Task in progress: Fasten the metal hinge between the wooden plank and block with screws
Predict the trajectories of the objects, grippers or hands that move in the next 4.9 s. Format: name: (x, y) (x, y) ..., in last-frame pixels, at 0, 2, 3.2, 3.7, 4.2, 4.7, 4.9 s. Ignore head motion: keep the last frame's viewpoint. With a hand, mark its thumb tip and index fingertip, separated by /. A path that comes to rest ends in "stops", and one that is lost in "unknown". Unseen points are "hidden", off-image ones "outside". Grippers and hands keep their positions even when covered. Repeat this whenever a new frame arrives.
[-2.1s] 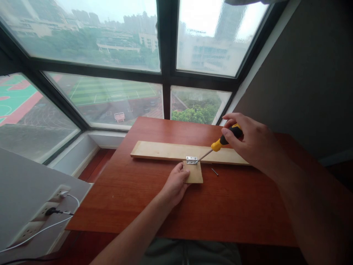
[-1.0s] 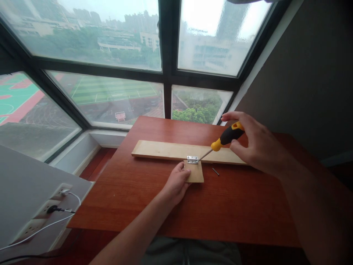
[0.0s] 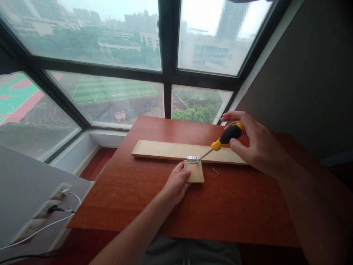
yellow and black screwdriver: (222, 140) (235, 133) (204, 157) (204, 153) (203, 153) (202, 151) (200, 151)
long silver screw: (197, 161) (197, 161) (197, 159) (198, 158) (197, 159) (196, 157) (195, 153)
right hand: (230, 138)/(223, 119) (243, 133)/(239, 109) (202, 158)/(199, 160) (202, 156)/(197, 158) (200, 157)/(195, 157) (199, 155)/(194, 154) (197, 154)/(194, 154)

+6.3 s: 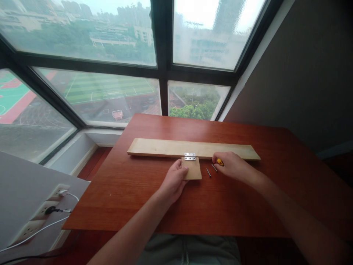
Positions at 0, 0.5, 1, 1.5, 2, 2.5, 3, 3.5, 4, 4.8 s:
yellow and black screwdriver: (220, 162) (213, 169) (234, 150) (214, 134) (204, 132) (200, 132) (193, 128) stops
left hand: (191, 168)/(190, 160) (192, 168)/(191, 160) (191, 168)/(190, 160) (189, 167)/(190, 160) (174, 160)/(173, 162) (179, 156)/(180, 145) (182, 155)/(179, 141) stops
right hand: (217, 165)/(214, 165) (208, 173)/(213, 175) (225, 134)/(225, 126) (213, 116)/(213, 117) (202, 116)/(204, 117) (195, 115)/(200, 119) (186, 115)/(196, 116) (193, 120)/(189, 112) (191, 118)/(189, 114) (192, 117)/(190, 114)

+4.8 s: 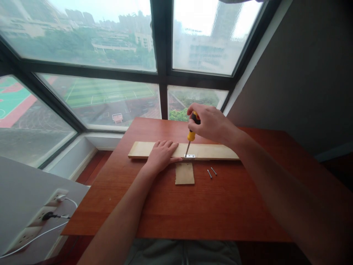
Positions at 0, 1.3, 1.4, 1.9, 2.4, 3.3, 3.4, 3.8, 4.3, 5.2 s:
right hand: (191, 121)/(189, 118) (190, 119)/(189, 117) (191, 123)/(186, 117) (192, 123)/(188, 118) (192, 120)/(190, 117) (194, 123)/(190, 118) (191, 121)/(192, 118) (194, 120)/(192, 117) (192, 122)/(184, 107) (191, 121)/(191, 118)

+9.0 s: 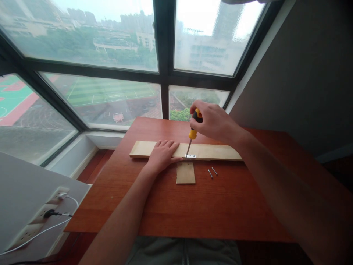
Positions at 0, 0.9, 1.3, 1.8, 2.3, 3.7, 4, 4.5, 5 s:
yellow and black screwdriver: (194, 129) (194, 128) (194, 128) (195, 127) (195, 127) (203, 130) stops
right hand: (193, 120)/(192, 116) (192, 119)/(193, 114) (193, 120)/(192, 114) (192, 118)/(194, 113) (192, 116)/(193, 112) (202, 120)/(201, 116) (204, 123)/(205, 119) (198, 121)/(208, 118) (196, 119)/(212, 118)

